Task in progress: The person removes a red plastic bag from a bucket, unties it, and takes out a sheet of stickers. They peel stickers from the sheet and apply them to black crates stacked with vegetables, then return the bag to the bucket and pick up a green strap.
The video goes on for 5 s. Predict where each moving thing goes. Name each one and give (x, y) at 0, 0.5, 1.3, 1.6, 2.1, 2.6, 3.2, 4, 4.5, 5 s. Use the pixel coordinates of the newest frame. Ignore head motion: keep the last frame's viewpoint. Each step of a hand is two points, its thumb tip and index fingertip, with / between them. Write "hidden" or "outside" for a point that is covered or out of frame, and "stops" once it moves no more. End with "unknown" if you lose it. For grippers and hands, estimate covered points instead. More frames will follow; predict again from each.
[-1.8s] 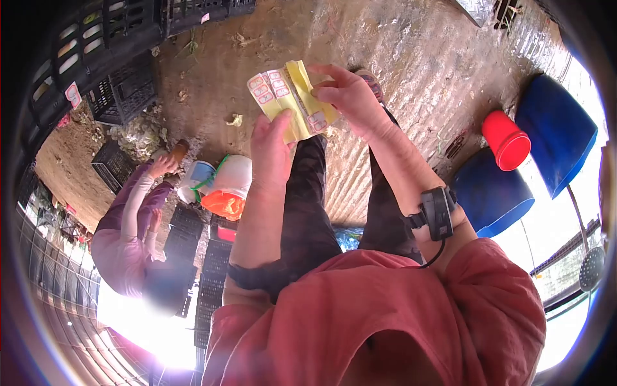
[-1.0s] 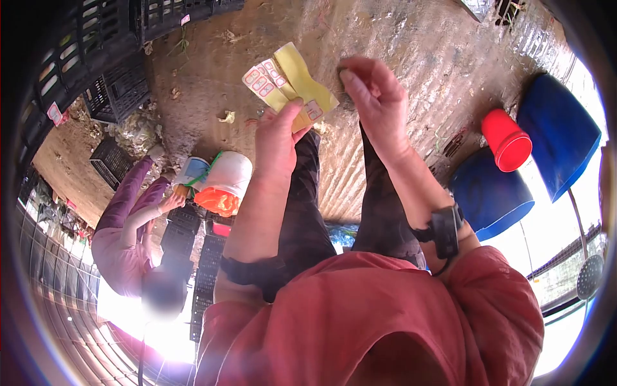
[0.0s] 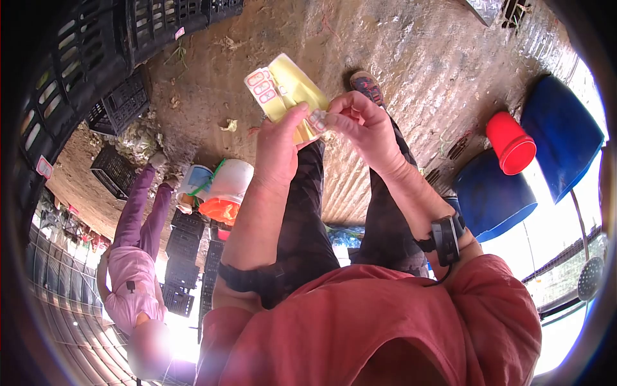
yellow sticker sheet: (287, 95) (265, 95) (254, 96) (265, 98) (280, 97) (272, 93) (272, 84) (242, 79) (247, 82) (251, 88)
left hand: (304, 106)/(304, 96) (278, 101)/(274, 93) (269, 97)/(267, 90) (279, 102)/(278, 98) (294, 106)/(291, 103) (285, 93)/(283, 87) (283, 85)/(281, 80) (255, 77)/(251, 69) (259, 82)/(248, 73) (264, 85)/(258, 78)
right hand: (329, 119)/(334, 115) (333, 82)/(328, 83) (298, 111)/(297, 102) (301, 117)/(303, 106) (310, 116)/(315, 110) (315, 100)/(314, 96) (306, 95)/(308, 89) (283, 71)/(281, 75) (283, 75)/(282, 79) (288, 83)/(289, 84)

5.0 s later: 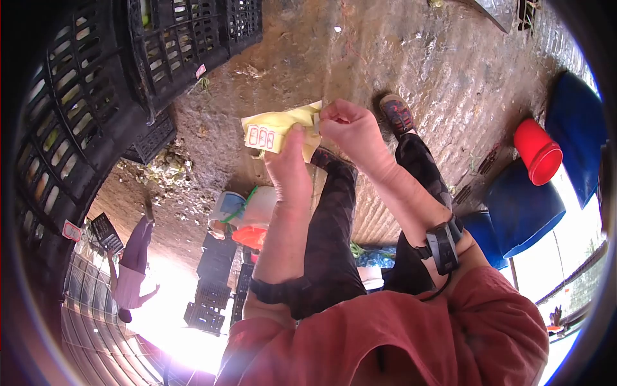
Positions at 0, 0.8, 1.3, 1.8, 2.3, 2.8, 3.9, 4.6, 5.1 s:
yellow sticker sheet: (282, 129) (258, 149) (263, 143) hidden hidden hidden hidden hidden hidden
small red-and-white sticker: (317, 120) (245, 42) (228, 47) (228, 47) hidden hidden hidden hidden hidden
small red-and-white sticker: hidden hidden (307, 131) (476, 381) hidden hidden hidden hidden hidden
left hand: (296, 126)/(289, 117) (265, 147)/(258, 140) (275, 144)/(264, 126) unknown
right hand: (321, 123)/(322, 123) (246, 43)/(250, 40) (315, 77)/(304, 65) unknown

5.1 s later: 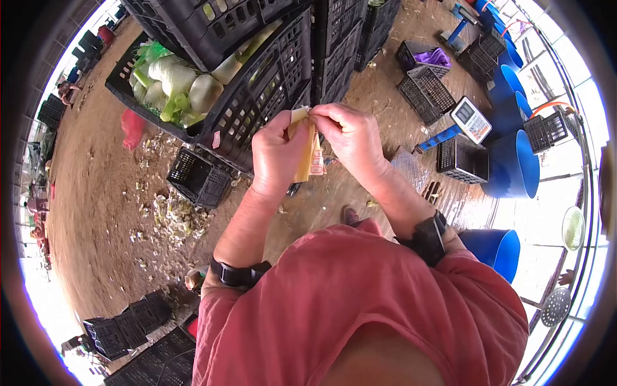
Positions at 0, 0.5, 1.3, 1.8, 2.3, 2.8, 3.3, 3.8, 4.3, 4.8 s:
yellow sticker sheet: (308, 147) (287, 164) (273, 189) (351, 138) (420, 100) (416, 89) (382, 106) (336, 126) (341, 119) (376, 93)
small red-and-white sticker: (308, 111) (291, 128) (190, 8) stops
left hand: (302, 125)/(302, 121) (281, 139)/(285, 133) (264, 168)/(272, 161) (337, 115)/(343, 111) (407, 77)/(407, 77) (419, 72)/(415, 75) (378, 85)/(375, 86) (326, 108)/(326, 107) (332, 100)/(331, 100) (368, 77)/(369, 78)
right hand: (317, 117)/(318, 111) (295, 132)/(294, 130) (224, 40)/(210, 5) (372, 115)/(367, 95) (427, 82)/(427, 72) (425, 70)/(429, 65) outside outside outside (387, 77)/(372, 84)

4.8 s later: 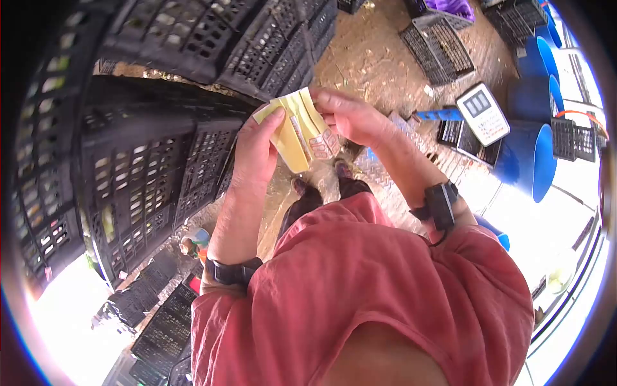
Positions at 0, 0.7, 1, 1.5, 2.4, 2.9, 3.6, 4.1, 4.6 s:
yellow sticker sheet: (298, 129) (348, 123) (347, 114) (369, 133) (366, 147) (347, 155) (322, 160) (305, 124) (313, 129)
left hand: (277, 110)/(286, 101) (325, 112)/(311, 97) (331, 112)/(332, 111) (358, 118)/(358, 121) (362, 134)/(362, 132) (340, 137)/(338, 137) (314, 142)/(314, 142) (296, 115)/(299, 118) (307, 119)/(306, 121)
right hand: (323, 92)/(303, 98) (344, 113)/(335, 104) (372, 96)/(359, 86) (371, 111)/(364, 102) (371, 131)/(374, 133) (350, 136)/(349, 135) (325, 141)/(325, 139) (311, 115)/(310, 111) (315, 119)/(315, 115)

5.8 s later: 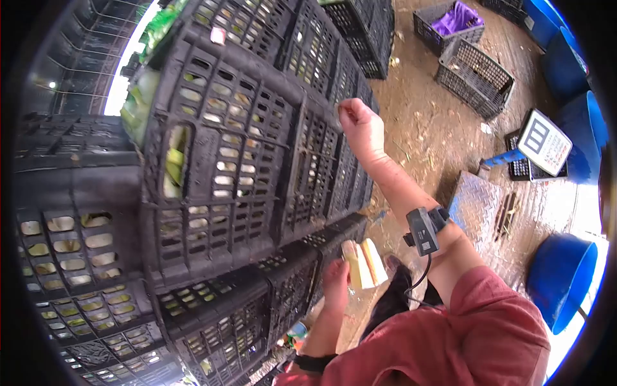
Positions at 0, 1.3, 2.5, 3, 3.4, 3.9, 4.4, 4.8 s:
yellow sticker sheet: (364, 263) (419, 239) (425, 243) (395, 240) (385, 250) (387, 230) (416, 233) (428, 235)
small red-and-white sticker: (340, 109) hidden hidden (309, 110) stops
small red-and-white sticker: hidden hidden hidden (414, 197) (355, 133) hidden hidden hidden
left hand: (346, 262)/(349, 264) (409, 232)/(411, 234) (426, 239)/(424, 235) (384, 241)/(382, 235) (374, 252)/(371, 246) (376, 236)/(372, 226) (410, 229)/(408, 222) (424, 230)/(422, 227)
right hand: (343, 113)/(345, 110) (426, 226)/(423, 207) (431, 240)/(431, 236) (420, 194)/(418, 199) (357, 136)/(359, 136) (378, 189)/(378, 177) (419, 222)/(421, 207) (429, 227)/(430, 224)

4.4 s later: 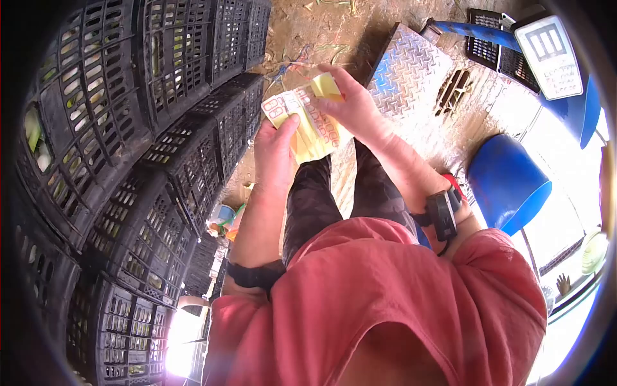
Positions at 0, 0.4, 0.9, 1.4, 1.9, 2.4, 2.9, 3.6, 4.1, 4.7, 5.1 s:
yellow sticker sheet: (308, 121) (332, 126) (303, 110) (263, 87) (277, 58) (311, 73) (300, 75) (270, 75) (271, 68) (362, 74) (492, 136)
small red-and-white sticker: hidden hidden (311, 78) outside outside stops
small red-and-white sticker: hidden hidden hidden hidden (244, 2) (308, 12) (299, 13) outside outside stops
left hand: (295, 115)/(294, 100) (326, 115)/(322, 108) (295, 98)/(296, 92) (250, 83)/(249, 80) (266, 52)/(269, 46) (302, 60)/(305, 57) (298, 63)/(297, 62) (257, 67)/(257, 67) (260, 62)/(261, 60) (347, 49)/(349, 43) (495, 95)/(481, 74)
right hand: (315, 101)/(319, 72) (334, 113)/(336, 107) (318, 74)/(317, 77) outside (282, 22)/(286, 20) (322, 45)/(323, 33) (307, 60)/(307, 55) outside (279, 21)/(284, 15) (381, 61)/(384, 39) (524, 121)/(550, 77)

